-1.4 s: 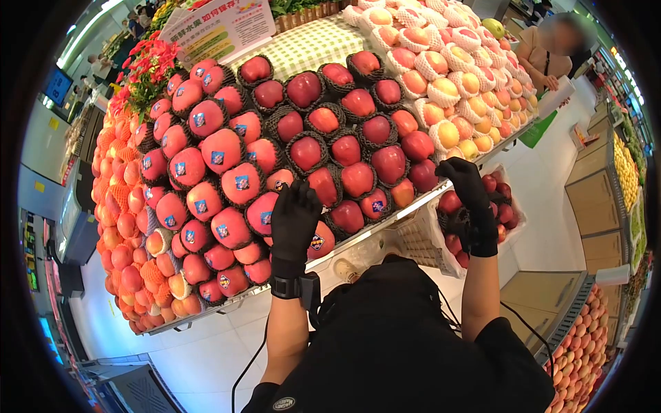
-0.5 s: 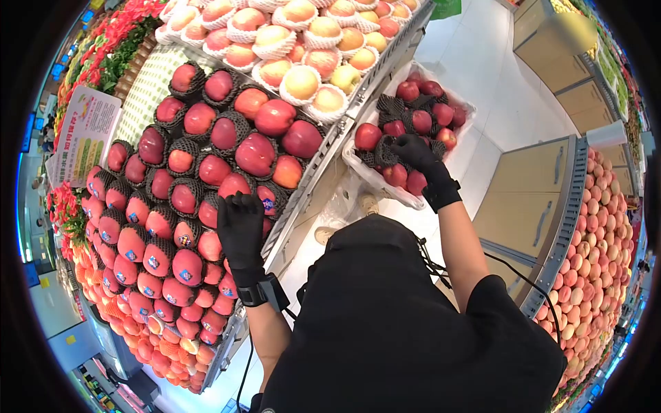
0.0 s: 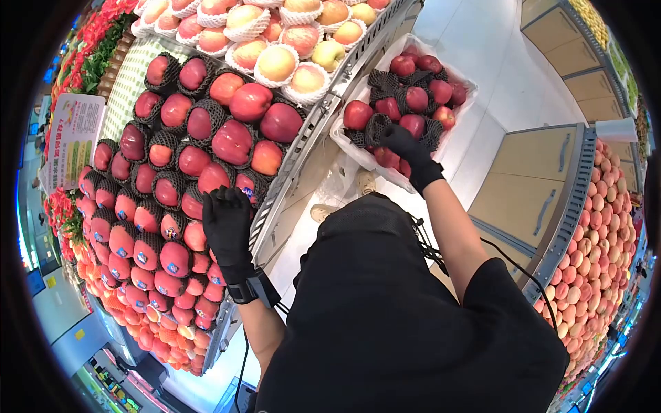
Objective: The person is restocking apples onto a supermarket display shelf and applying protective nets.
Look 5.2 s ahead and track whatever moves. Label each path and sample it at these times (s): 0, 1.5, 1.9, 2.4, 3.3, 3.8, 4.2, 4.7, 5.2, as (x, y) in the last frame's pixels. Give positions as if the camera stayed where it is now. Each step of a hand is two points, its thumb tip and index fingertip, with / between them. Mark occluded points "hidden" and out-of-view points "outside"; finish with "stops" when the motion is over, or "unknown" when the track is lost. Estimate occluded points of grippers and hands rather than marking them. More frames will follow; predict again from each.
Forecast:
black foam net sleeve: (378, 131) (217, 168) (194, 199) (195, 207) (163, 172) (151, 175) (156, 170) (172, 160) (187, 154)
left hand: (206, 198)/(211, 198) (195, 238)/(190, 222) (189, 234)/(177, 218) (163, 232)/(163, 217) (155, 213)/(140, 203) (139, 213)/(119, 204) (145, 203)/(123, 195) (164, 184)/(140, 172) (181, 172)/(159, 159)
right hand: (380, 139)/(382, 139) (215, 184)/(202, 186) (187, 237)/(178, 235) (176, 229)/(166, 218) (159, 182)/(138, 176) (147, 184)/(122, 173) (166, 166)/(138, 146) (292, 105)/(288, 83) (357, 117)/(361, 104)

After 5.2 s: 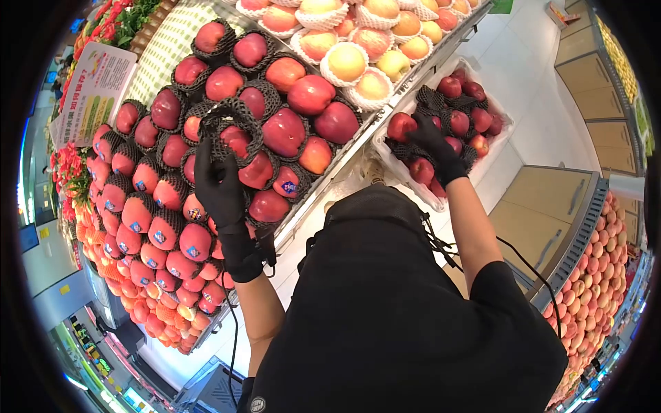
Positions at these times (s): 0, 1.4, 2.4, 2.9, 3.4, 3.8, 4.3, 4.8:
black foam net sleeve: (231, 134) (225, 139) (192, 187) (158, 188) (151, 177) (148, 171) (137, 187) (122, 190)
large dark red apple: (402, 127) (423, 105) (238, 125) (190, 169) (187, 174) (188, 163) (172, 158) (166, 184)
left hand: (231, 156)/(206, 137) (229, 161)/(207, 143) (196, 210)/(191, 200) (191, 195)/(177, 187) (200, 191)/(182, 185) (164, 194)/(165, 177) (175, 189)/(154, 181) (181, 200)/(147, 189)
right hand: (406, 132)/(411, 119) (426, 103)/(426, 93) (241, 132)/(231, 115) (191, 204)/(173, 134) (192, 176)/(184, 148) (182, 200)/(174, 150) (170, 201)/(157, 135) (177, 215)/(152, 154)

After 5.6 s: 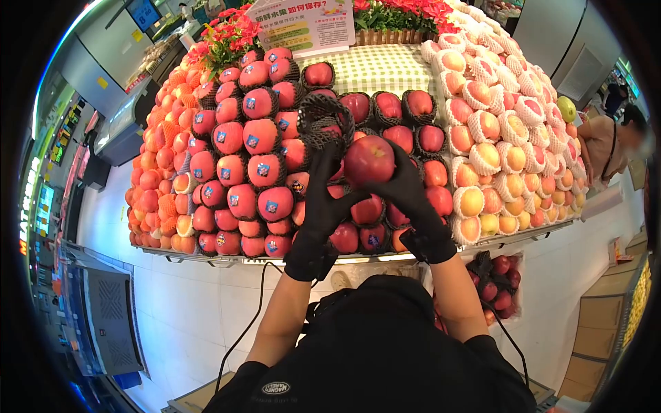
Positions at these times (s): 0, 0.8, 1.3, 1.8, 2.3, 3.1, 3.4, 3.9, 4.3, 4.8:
black foam net sleeve: (325, 122) (329, 163) (345, 148) (365, 142) (363, 150) (357, 147) (354, 139) (354, 145) (351, 157) (354, 171)
large dark red apple: (369, 162) (402, 139) (386, 168) (377, 167) (384, 170) (358, 174) (345, 168) (347, 175) (354, 183) (360, 189)
left hand: (367, 190)/(336, 144) (322, 179)/(320, 166) (339, 170)/(331, 138) (354, 185)/(360, 146) (350, 178)/(339, 151) (349, 189)/(348, 169) (326, 178)/(345, 167) (349, 196)/(340, 167) (361, 205)/(340, 169) (373, 216)/(341, 164)
right hand: (364, 184)/(375, 139) (380, 163)/(408, 126) (408, 161)/(382, 150) (386, 160)/(376, 146) (395, 167)/(378, 157) (371, 176)/(380, 152) (377, 170)/(379, 165) (381, 177)/(382, 173) (383, 170)/(384, 166) (378, 168)/(379, 156)

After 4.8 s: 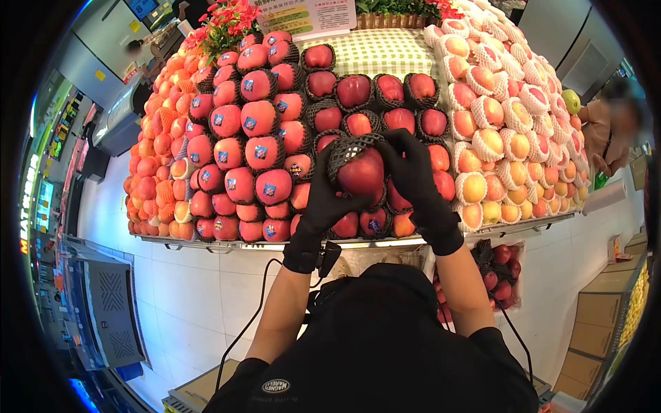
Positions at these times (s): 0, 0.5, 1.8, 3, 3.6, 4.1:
black foam net sleeve: (354, 152) (337, 140) (340, 148) (319, 150) (311, 148) (353, 87)
large dark red apple: (360, 170) (336, 152) (345, 160) (316, 152) (309, 149) (362, 85)
left hand: (373, 199)/(341, 144) (337, 159)/(332, 145) (357, 175)/(324, 144) (324, 175)/(312, 140) (324, 174)/(310, 141) (323, 162)/(308, 139)
right hand: (379, 149)/(381, 137) (370, 154)/(377, 143) (354, 159)/(369, 130) (329, 160)/(340, 123) (312, 162)/(326, 127) (351, 82)/(373, 68)

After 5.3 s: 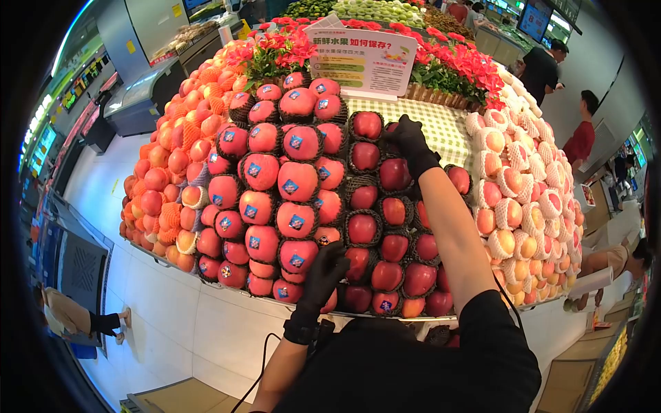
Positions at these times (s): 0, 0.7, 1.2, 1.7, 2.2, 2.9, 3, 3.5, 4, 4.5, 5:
left hand: (345, 264)/(341, 246) (345, 262)/(342, 245) (339, 256)/(338, 239) (332, 252)/(336, 237) (311, 269)/(319, 254) (323, 274)/(331, 264) (330, 274)/(338, 266) (388, 291)/(393, 291) (432, 312)/(434, 310) (447, 329)/(448, 327) (447, 339)/(447, 336)
right hand: (385, 139)/(399, 126) (407, 123)/(419, 125) (431, 150)/(431, 145) (443, 233)/(448, 219) (443, 280)/(443, 276) (447, 293)/(439, 302) (450, 296)/(443, 302) (475, 334)/(472, 328) (485, 354)/(485, 353) (472, 368)/(468, 370) (440, 370)/(446, 366)

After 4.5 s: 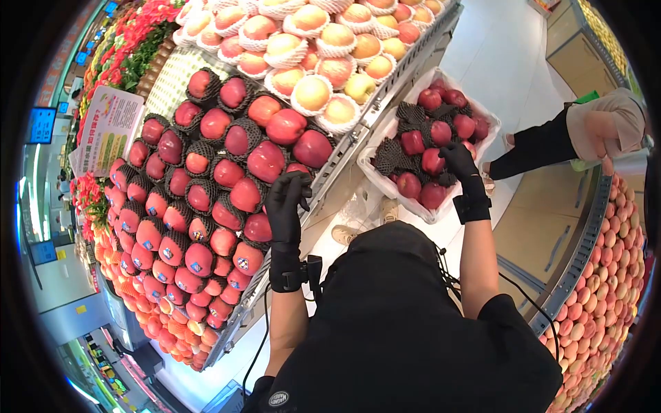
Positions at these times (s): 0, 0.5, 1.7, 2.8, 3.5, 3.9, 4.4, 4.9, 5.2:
red apple: (433, 161) (433, 161) (407, 138) (226, 178) (194, 207) (177, 205) (186, 182) (169, 194) (181, 186)
left hand: (295, 180)/(301, 175) (317, 181)/(322, 176) (276, 193)/(281, 187) (220, 227)/(208, 212) (195, 236)/(181, 216) (181, 225)/(155, 220) (186, 212)/(150, 209) (175, 209)/(168, 200) (176, 212)/(173, 203)
right hand: (440, 149)/(441, 153) (423, 180)/(425, 171) (395, 153)/(408, 122) (213, 213)/(200, 158) (184, 231)/(171, 196) (174, 233)/(161, 198) (178, 203)/(170, 177) (157, 228)/(141, 202) (164, 190)/(164, 181)

